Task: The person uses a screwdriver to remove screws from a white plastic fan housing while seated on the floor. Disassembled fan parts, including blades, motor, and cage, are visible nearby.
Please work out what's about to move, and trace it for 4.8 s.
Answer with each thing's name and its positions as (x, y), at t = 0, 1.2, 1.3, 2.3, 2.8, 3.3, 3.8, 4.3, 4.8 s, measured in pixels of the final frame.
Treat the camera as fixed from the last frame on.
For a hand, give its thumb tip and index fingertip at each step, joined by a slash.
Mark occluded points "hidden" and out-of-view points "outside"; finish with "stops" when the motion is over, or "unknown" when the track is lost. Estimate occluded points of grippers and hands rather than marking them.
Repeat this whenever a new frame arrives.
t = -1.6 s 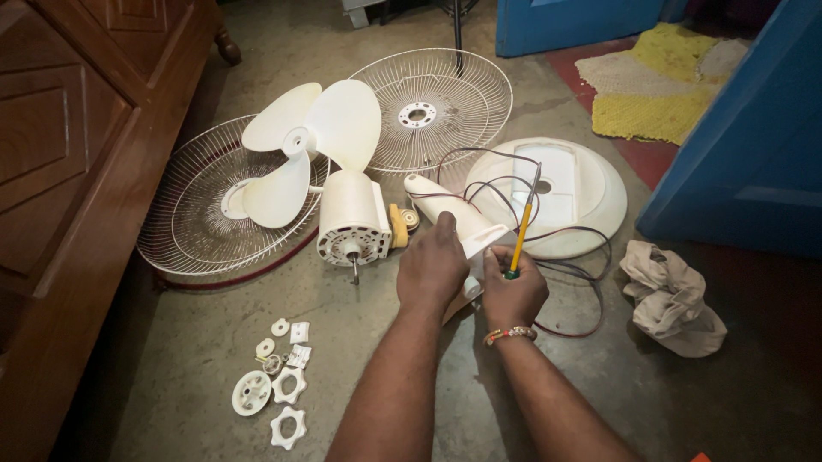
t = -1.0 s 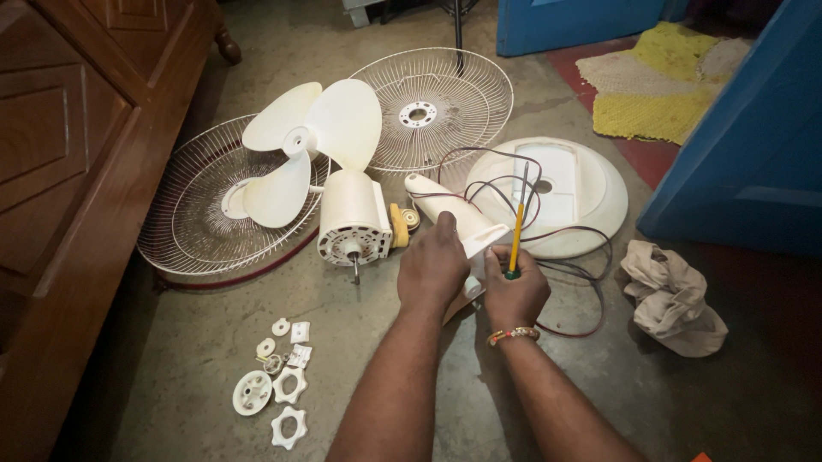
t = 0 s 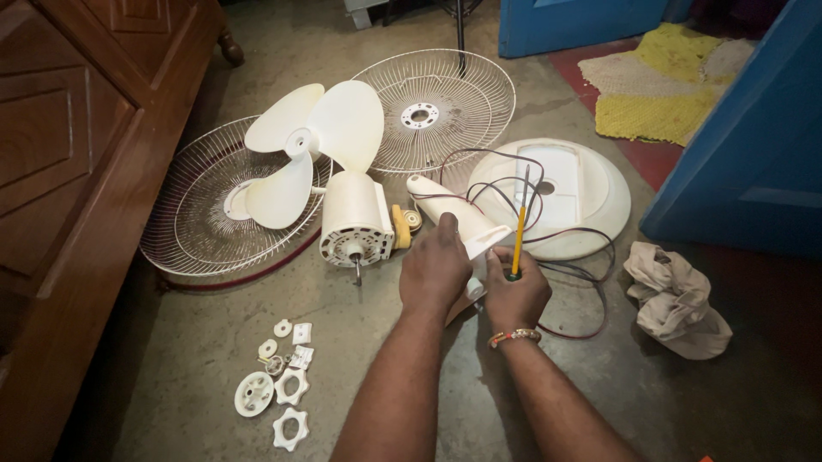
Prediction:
screwdriver with green handle and yellow shaft: (519, 246) (519, 242) (516, 243) (517, 242) (514, 244) (529, 241) (564, 319) (547, 310) (542, 306)
white plastic fan stand housing: (475, 246) (476, 246) (474, 248) (474, 248) (473, 247) (474, 252) (483, 262) (471, 260) (471, 258)
left hand: (456, 237)/(450, 232) (454, 238)/(449, 234) (454, 238)/(449, 234) (455, 239)/(450, 235) (455, 238)/(450, 234) (452, 237)/(444, 232) (453, 250)/(448, 241) (443, 242)/(434, 233) (443, 243)/(432, 234)
right hand: (490, 254)/(499, 254) (490, 253)/(499, 250) (490, 253)/(500, 251) (488, 254)/(498, 250) (489, 254)/(498, 251) (516, 245)/(527, 240) (578, 342)/(588, 335) (567, 334)/(568, 327) (559, 330)/(562, 326)

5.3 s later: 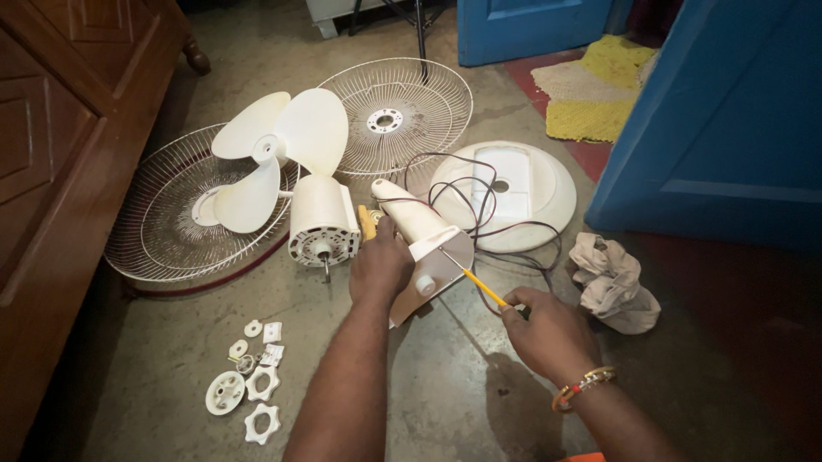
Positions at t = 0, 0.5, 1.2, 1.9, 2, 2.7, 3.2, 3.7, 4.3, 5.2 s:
screwdriver with green handle and yellow shaft: (489, 293) (492, 292) (492, 292) (496, 298) (495, 296) (490, 300) (490, 304) (497, 298) (505, 294) (509, 290)
right hand: (505, 312)/(507, 308) (507, 313)/(510, 308) (507, 312)/(510, 309) (500, 320)/(518, 306) (501, 318)/(518, 311) (496, 326)/(524, 323) (495, 331)/(518, 324) (504, 324)/(529, 322) (521, 314)/(538, 319) (520, 308)/(537, 313)

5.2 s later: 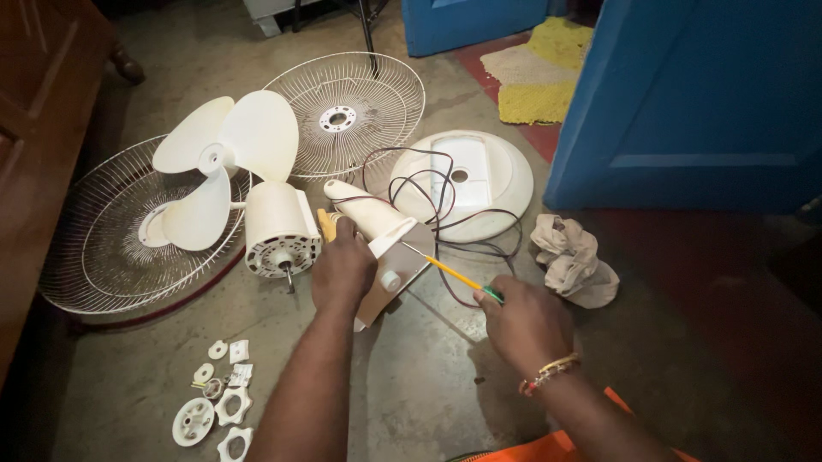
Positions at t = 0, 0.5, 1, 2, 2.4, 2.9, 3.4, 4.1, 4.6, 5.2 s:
screwdriver with green handle and yellow shaft: (466, 280) (460, 281) (457, 287) (404, 300) (416, 304) (415, 278) (379, 289) (379, 289) (382, 292) (374, 298)
white plastic fan stand housing: (388, 248) (388, 248) (387, 248) (372, 267) (375, 267) (360, 264) (315, 269) (336, 269) stops
small metal screw: hidden hidden hidden hidden hidden (372, 314) (336, 336) hidden hidden hidden
left hand: (358, 236)/(352, 233) (361, 236)/(352, 232) (359, 237)/(350, 232) (369, 348)/(367, 345) (342, 337)/(318, 326) (312, 317)/(331, 330) (280, 345)/(305, 340) (293, 342)/(312, 342) (297, 341)/(314, 340) (299, 339)/(316, 342)
right hand: (477, 296)/(495, 299) (476, 301)/(488, 303) (468, 306)/(481, 307) (381, 343)/(387, 339) (389, 342)/(393, 341) (382, 322)/(386, 323) (348, 339)/(353, 341) (354, 338)/(362, 344) (359, 333)/(366, 332) (359, 338)/(370, 333)

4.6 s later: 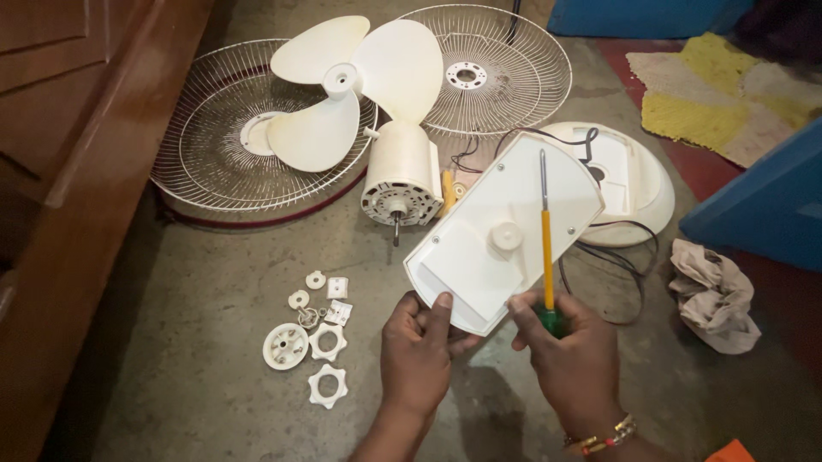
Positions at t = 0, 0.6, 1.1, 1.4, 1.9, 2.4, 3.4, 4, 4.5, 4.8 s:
screwdriver with green handle and yellow shaft: (548, 269) (537, 273) (539, 270) (548, 269) (541, 264) (670, 235) (613, 325) (603, 322) stops
white plastic fan stand housing: (505, 232) (504, 231) (499, 230) (502, 230) (501, 227) (489, 203) (502, 207) stops
small metal screw: hidden hidden (506, 302) (507, 300) (510, 298) (490, 272) (508, 278) stops
left hand: (443, 295)/(453, 299) (446, 293)/(454, 301) (441, 293)/(452, 298) (444, 294)/(454, 297) (443, 293)/(456, 298) (428, 263)/(438, 278) (450, 276)/(452, 284) stops
right hand: (513, 305)/(514, 306) (511, 311)/(521, 308) (511, 312)/(514, 303) (514, 311)/(518, 309) (515, 309)/(521, 297) (699, 261)/(652, 230) (621, 331)/(614, 323) (626, 341)/(622, 329) (630, 343)/(626, 336) (618, 341)/(606, 320)

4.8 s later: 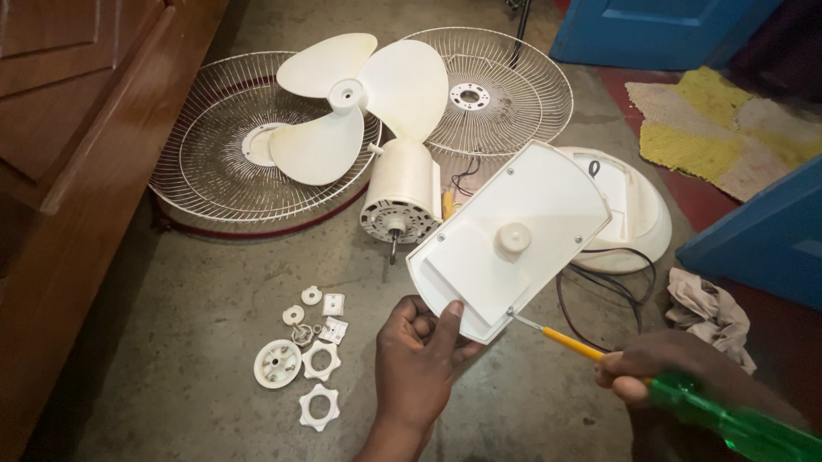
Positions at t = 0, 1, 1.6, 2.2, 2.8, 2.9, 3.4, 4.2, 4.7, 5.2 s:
screwdriver with green handle and yellow shaft: (609, 359) (616, 360) (616, 353) (622, 341) (627, 360) (621, 348) (609, 357) (620, 341) (610, 354) (620, 350)
white plastic fan stand housing: (509, 239) (512, 243) (515, 246) (530, 256) (513, 244) (513, 243) (517, 247) stops
small metal screw: (511, 312) (516, 312) (517, 315) (523, 324) (513, 312) (514, 312) (516, 316) stops
left hand: (454, 305)/(455, 308) (460, 307)/(460, 314) (460, 310)/(459, 314) (469, 313)/(464, 316) (457, 305)/(456, 311) (457, 306)/(456, 312) (460, 307)/(459, 313) stops
right hand: (621, 377)/(610, 354) (585, 358)/(602, 338) (599, 354)/(601, 333) (592, 337)/(598, 317) (590, 353)/(594, 333) (595, 354)/(587, 330) (583, 358)/(577, 334) (596, 354)/(587, 325) (586, 355)/(581, 328) (587, 357)/(578, 323)

